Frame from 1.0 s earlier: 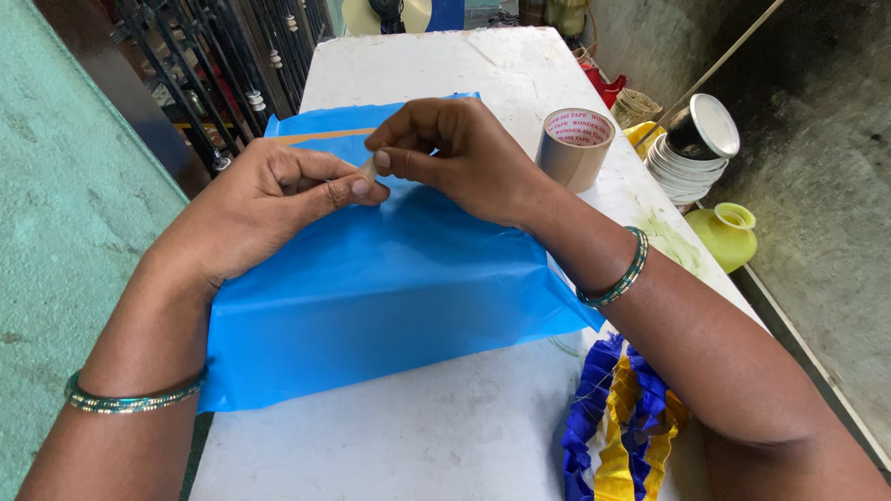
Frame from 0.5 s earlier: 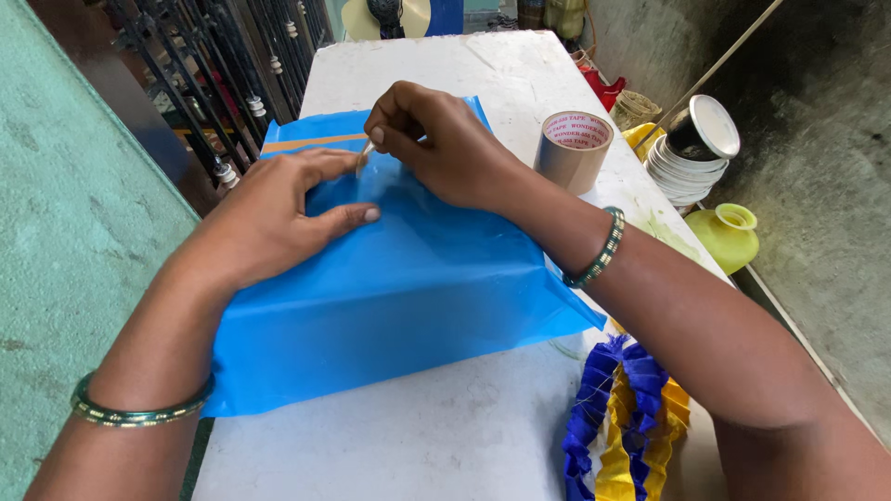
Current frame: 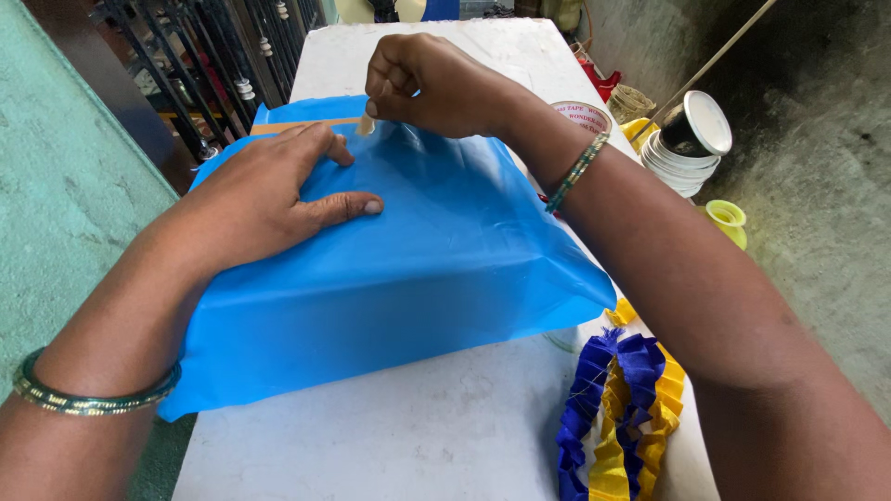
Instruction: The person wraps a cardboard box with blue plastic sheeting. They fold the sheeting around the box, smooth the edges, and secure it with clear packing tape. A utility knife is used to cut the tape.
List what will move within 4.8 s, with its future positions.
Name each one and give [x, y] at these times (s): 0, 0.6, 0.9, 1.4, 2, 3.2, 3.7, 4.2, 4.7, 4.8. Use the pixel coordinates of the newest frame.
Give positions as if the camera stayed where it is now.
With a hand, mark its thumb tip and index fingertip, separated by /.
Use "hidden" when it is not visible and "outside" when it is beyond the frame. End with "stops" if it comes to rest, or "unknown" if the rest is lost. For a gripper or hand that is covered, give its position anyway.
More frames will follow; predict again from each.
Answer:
cardboard box: [365, 244] [365, 244] [365, 244] [365, 244] [365, 244] [365, 244] [365, 244] [369, 242] [360, 233] [362, 225]
blue plastic sheet: [383, 262] [381, 262] [383, 263] [383, 260] [387, 257] [390, 257] [388, 256] [387, 255] [356, 254] [357, 253]
small piece of tape: [366, 124] [359, 121] [364, 128] [364, 125] [361, 128] [361, 128] [361, 128] [361, 128] [348, 123] [337, 126]
left hand: [379, 213]/[343, 158] [379, 218]/[355, 132] [379, 224]/[359, 147] [380, 223]/[358, 143] [382, 225]/[359, 144] [377, 223]/[358, 136] [251, 132]/[250, 121] [237, 128]/[278, 151] [226, 119]/[262, 155] [221, 111]/[247, 163]
right hand: [373, 104]/[387, 95] [361, 121]/[371, 97] [366, 123]/[366, 102] [366, 96]/[365, 105] [361, 72]/[364, 88] [459, 92]/[461, 81] [564, 158]/[564, 104] [548, 135]/[550, 70] [467, 280]/[402, 179] [485, 245]/[412, 161]

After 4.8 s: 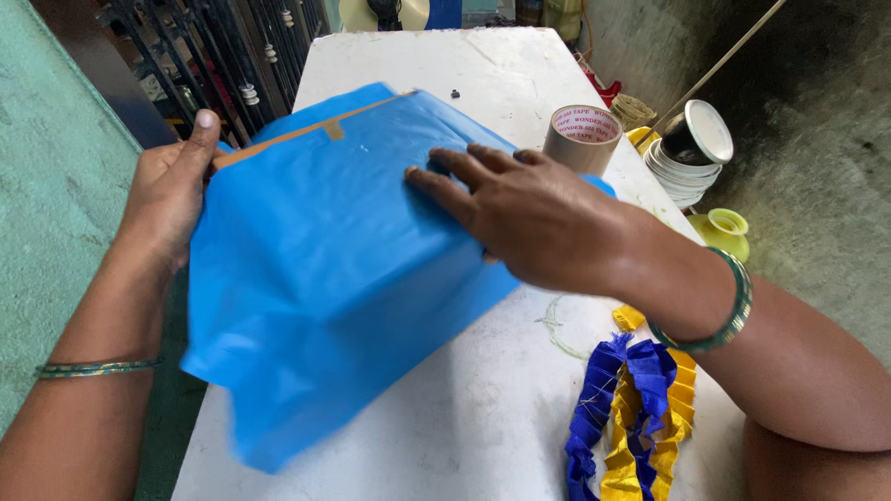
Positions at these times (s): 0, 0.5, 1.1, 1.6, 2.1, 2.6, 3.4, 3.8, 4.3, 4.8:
cardboard box: [359, 230] [386, 202] [397, 212] [397, 212] [393, 207] [435, 174] [438, 170] [431, 164] stops
blue plastic sheet: [355, 257] [388, 245] [402, 255] [397, 254] [400, 238] [392, 258] [391, 255] [406, 232] [406, 221] [409, 215]
small piece of tape: [334, 131] [305, 152] [307, 164] [307, 164] [303, 164] [360, 147] [377, 140] [370, 149] stops
red-handled cutter: [566, 213] [566, 213] [567, 208] [579, 241] [579, 241] [579, 241] [579, 241] [579, 241] [579, 241] hidden
left hand: [218, 117]/[244, 169] [270, 177]/[258, 223] [258, 196]/[239, 225] [266, 235]/[257, 255] [255, 235]/[250, 251] [266, 240]/[248, 252] [264, 226]/[258, 250] [259, 157]/[268, 184] [253, 185]/[245, 160] [288, 329]/[267, 187]
right hand: [482, 249]/[409, 165] [499, 138]/[428, 107] [517, 208]/[504, 186] [504, 123]/[503, 102] [306, 331]/[249, 295] [376, 288]/[366, 248] [376, 266]/[378, 229] [348, 443]/[326, 321] [422, 238]/[379, 195] [489, 217]/[465, 188]

